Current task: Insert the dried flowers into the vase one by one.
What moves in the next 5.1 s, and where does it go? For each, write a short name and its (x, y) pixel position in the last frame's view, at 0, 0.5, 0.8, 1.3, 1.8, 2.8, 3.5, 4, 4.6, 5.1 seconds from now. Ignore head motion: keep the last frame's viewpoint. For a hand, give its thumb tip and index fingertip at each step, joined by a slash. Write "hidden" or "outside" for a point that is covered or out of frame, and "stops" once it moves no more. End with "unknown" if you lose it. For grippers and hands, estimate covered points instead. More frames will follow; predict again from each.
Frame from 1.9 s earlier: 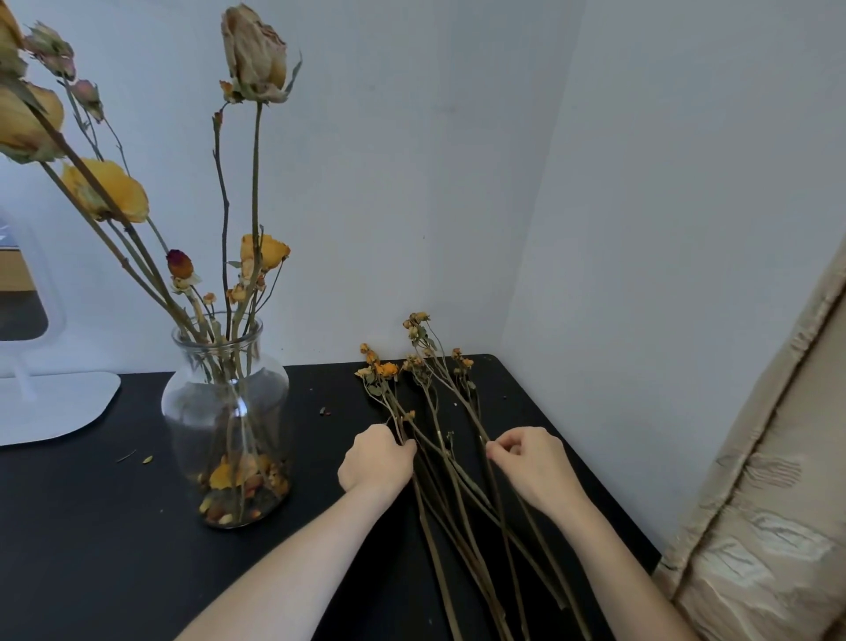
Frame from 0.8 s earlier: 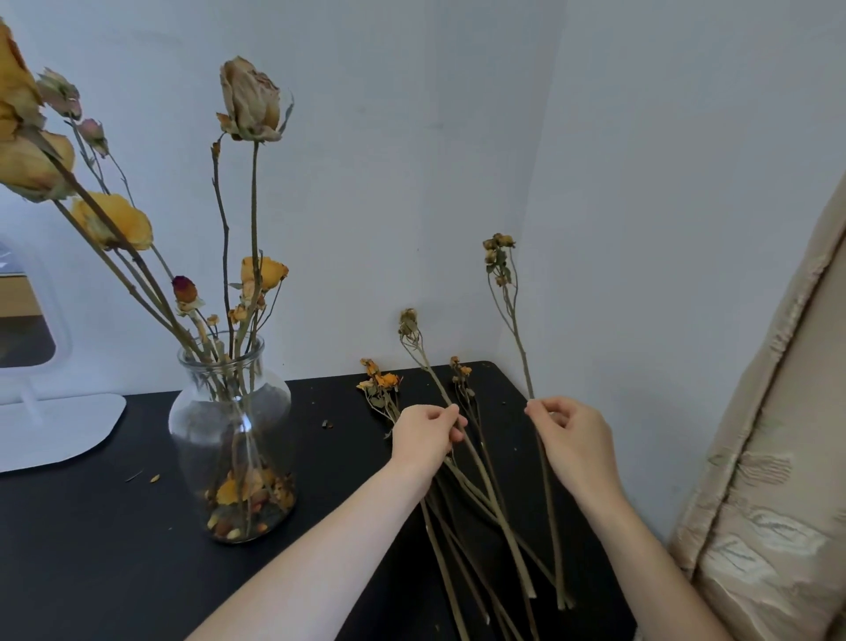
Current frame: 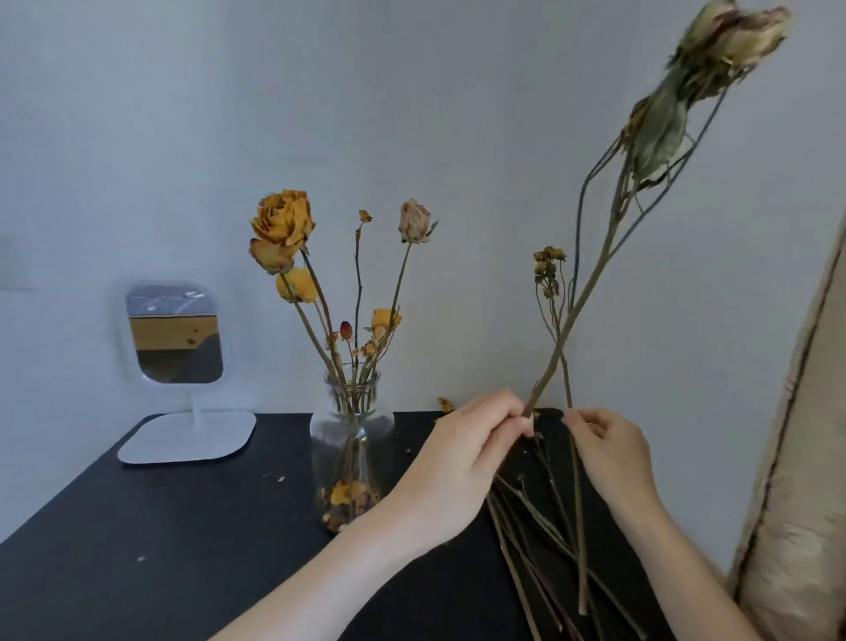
clear glass vase: (352, 453) (352, 453) (352, 453) (352, 453) (352, 453) (358, 457) (339, 465) stops
leafy stem of cream roses: (562, 341) (126, 97) (159, 118) (339, 304) (340, 327) (267, 308) stops
branching stem of yellow rosebuds: (571, 420) (513, 400) (513, 397) (503, 400) (491, 400) (544, 238) (516, 211) (416, 223) (351, 296) (333, 326)
left hand: (526, 419)/(530, 441) (257, 251)/(287, 264) (277, 262)/(300, 270) (359, 352)/(359, 358) (362, 346)/(363, 345) (378, 391)/(325, 361) (361, 401)/(321, 360) (363, 404)/(331, 360) (365, 409)/(341, 367) (352, 417)/(326, 371)
right hand: (567, 409)/(562, 412) (509, 395)/(510, 390) (509, 395)/(509, 391) (498, 400)/(495, 403) (486, 401)/(483, 404) (490, 303)/(478, 313) (457, 266)/(440, 273) (379, 298)/(372, 308) (332, 330)/(333, 330) (325, 343)/(328, 342)

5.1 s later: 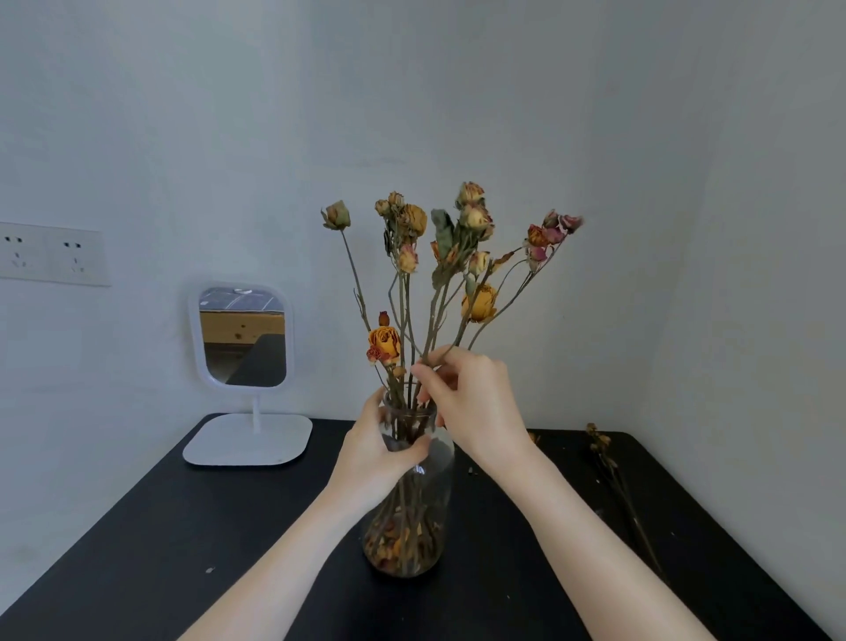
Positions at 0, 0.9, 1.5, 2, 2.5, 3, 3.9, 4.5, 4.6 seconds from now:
branching stem of yellow rosebuds: (430, 346) (448, 354) stops
thin dark stem with tiny orange flower: hidden hidden (568, 537) (560, 514) (553, 486) (585, 414) (129, 118) (204, 140) (227, 150)
wavy stem with orange rosebud: hidden hidden hidden (629, 530) (636, 504) (636, 414) (568, 366) (564, 371) (563, 374)
left hand: (432, 441)/(402, 387) (560, 540)/(549, 534) (591, 545)/(586, 571) (579, 518)/(582, 540) (557, 497)/(571, 519) (572, 513)/(587, 546) (324, 294)/(351, 306) (312, 283)/(337, 296) (326, 290)/(350, 303)
right hand: (415, 362)/(414, 360) (623, 482)/(621, 480) (609, 566)/(622, 562) (622, 529)/(623, 530) (634, 501)/(627, 520) (632, 448)/(618, 459) (567, 411)/(550, 422) (562, 416)/(548, 426) (561, 417)/(547, 428)

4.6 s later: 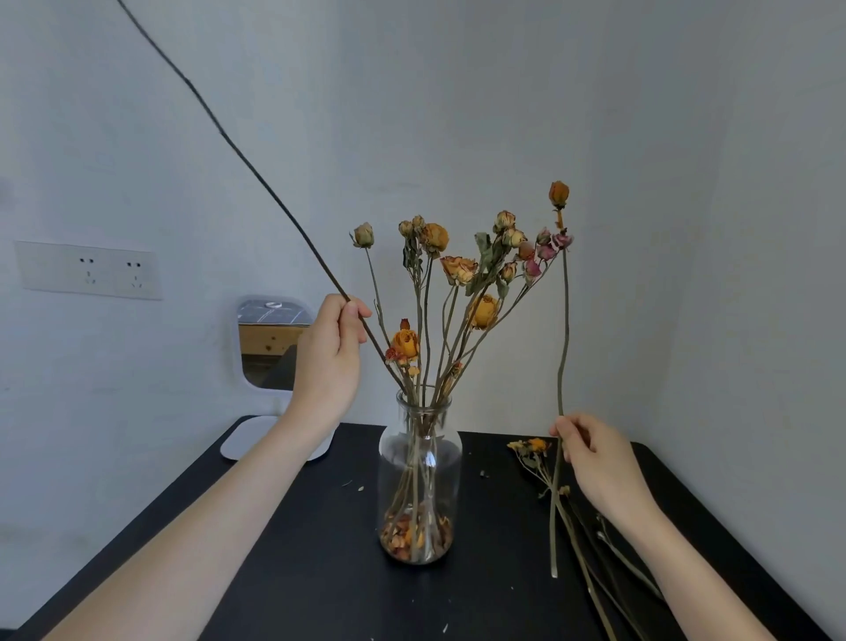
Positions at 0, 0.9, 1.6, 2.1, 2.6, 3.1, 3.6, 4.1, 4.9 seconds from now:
thin dark stem with tiny orange flower: (271, 192) (390, 278) (418, 335) (409, 333) (418, 337) stops
wavy stem with orange rosebud: (560, 378) (550, 387) (547, 391) (546, 391) (594, 285) (627, 252) (641, 221) (612, 199) (455, 298)
left hand: (347, 301)/(367, 312) (399, 292)/(401, 291) (423, 312)/(421, 314) (409, 289)/(410, 290) (458, 429)/(400, 386) (445, 438)/(418, 391) (440, 433)/(402, 375) (446, 434)/(422, 388) (445, 438)/(426, 392)
right hand: (559, 418)/(546, 428) (550, 423)/(538, 432) (547, 423)/(536, 433) (546, 421)/(534, 433) (559, 359)/(543, 369) (565, 336)/(545, 346) (553, 309)/(531, 322) (498, 320)/(483, 331) (427, 367)/(426, 368)

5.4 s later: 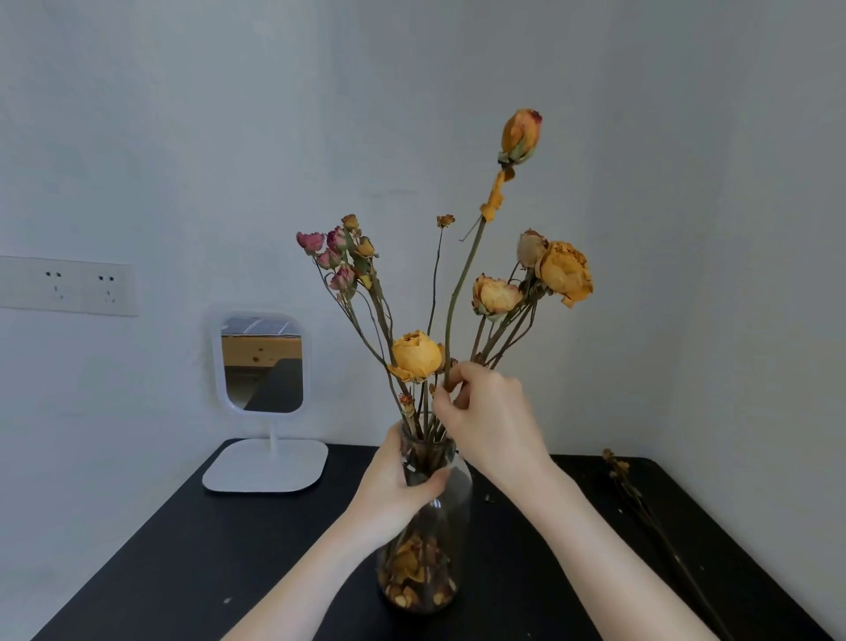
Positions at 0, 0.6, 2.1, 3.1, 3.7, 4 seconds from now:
wavy stem with orange rosebud: (448, 337) (438, 378) (425, 371) stops
pale leafy stem with small buds: (617, 586) (617, 586) (617, 586) (620, 624) (576, 601) (603, 529)
short thin stem with tiny bud: hidden hidden (651, 639) (668, 640) (670, 623) (660, 581)
left hand: (453, 467)/(432, 417) (450, 468)/(433, 424) (541, 587)/(539, 587) (587, 585)/(579, 597) (558, 568)/(550, 578) (570, 540)/(575, 555)
right hand: (433, 379)/(436, 381) (426, 390)/(423, 381) (642, 518)/(644, 517) (640, 626)/outside (648, 613)/(651, 637) (633, 570)/(638, 582)

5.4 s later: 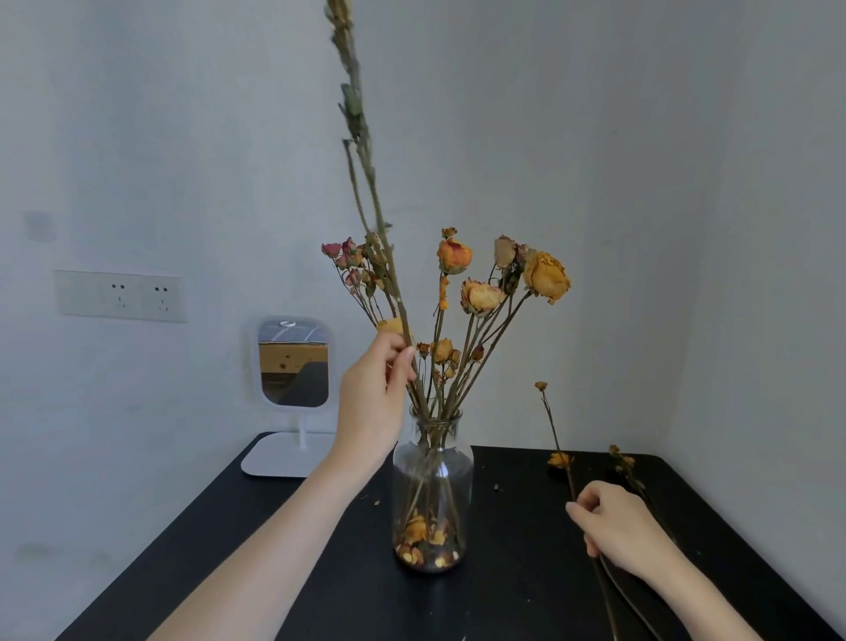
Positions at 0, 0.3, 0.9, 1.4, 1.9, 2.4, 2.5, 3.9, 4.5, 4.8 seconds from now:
pale leafy stem with small buds: (383, 231) (424, 267) (409, 347) (428, 374) (426, 372) (426, 372) hidden hidden hidden hidden
short thin stem with tiny bud: (576, 502) (576, 503) (570, 502) (564, 497) (564, 415) (606, 316) (604, 316) (457, 366) (448, 396) (441, 415)
left hand: (411, 348)/(415, 351) (429, 358)/(427, 358) (422, 357)/(431, 367) (428, 372)/(440, 388) (440, 430)/(404, 414) (461, 439)/(421, 395) (457, 444)/(421, 397) (468, 441)/(447, 410) stops
right hand: (564, 506)/(568, 514) (564, 508)/(568, 516) (558, 509)/(563, 517) (552, 500)/(556, 506) (552, 438)/(547, 436) (548, 352)/(534, 355) (542, 355)/(527, 358) (445, 368)/(452, 365) (443, 371)/(446, 374) (436, 398)/(438, 401)

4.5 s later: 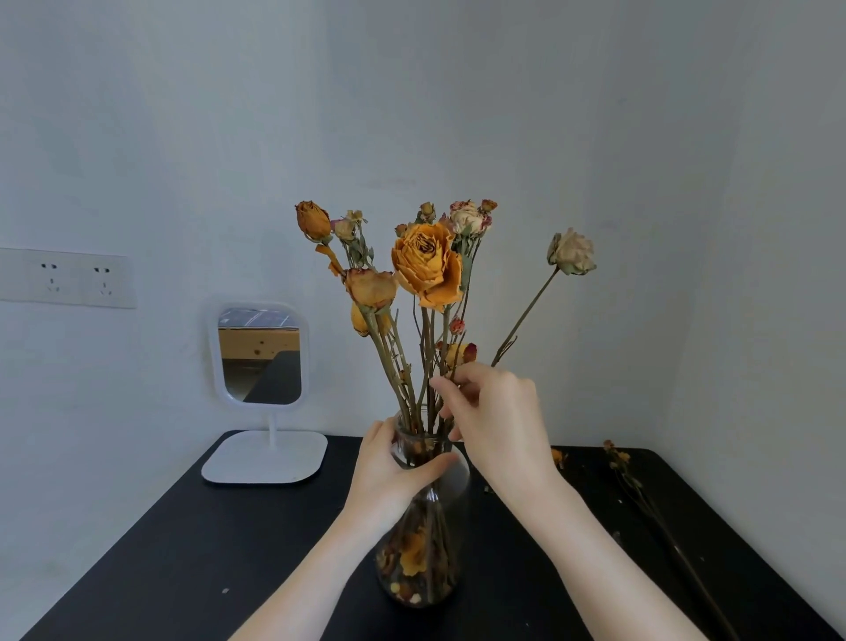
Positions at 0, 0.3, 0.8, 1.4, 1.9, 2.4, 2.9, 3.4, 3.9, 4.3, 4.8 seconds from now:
short thin stem with tiny bud: (442, 410) (433, 430) (433, 433) hidden hidden hidden hidden hidden hidden hidden hidden
curved stem with small orange rose: (617, 585) (617, 585) (617, 585) (617, 585) (645, 624) (595, 605) (580, 543) (559, 490) (416, 305) (295, 178) (354, 177)
brown stem with small bud cluster: (668, 535) (668, 535) (668, 535) (668, 535) (721, 621) (721, 596) (683, 515) (671, 471) (609, 458) (584, 455) (586, 461)
left hand: (459, 455)/(436, 422) (456, 455)/(431, 417) (451, 457)/(429, 416) (596, 575)/(581, 568) (615, 579)/(592, 578) (563, 552)/(564, 573) (557, 484)/(555, 491) (534, 488)/(529, 499) (426, 424)/(424, 449) (347, 324)/(347, 355) (380, 321)/(380, 339)
right hand: (433, 374)/(436, 376) (424, 405)/(426, 406) (427, 405)/(432, 385) (684, 546)/(690, 552) (698, 611)/(720, 622) (705, 587)/(722, 599) (671, 515)/(677, 526) (652, 476)/(653, 482) (597, 469)/(594, 453) (573, 464)/(574, 462) (573, 468)/(577, 470)

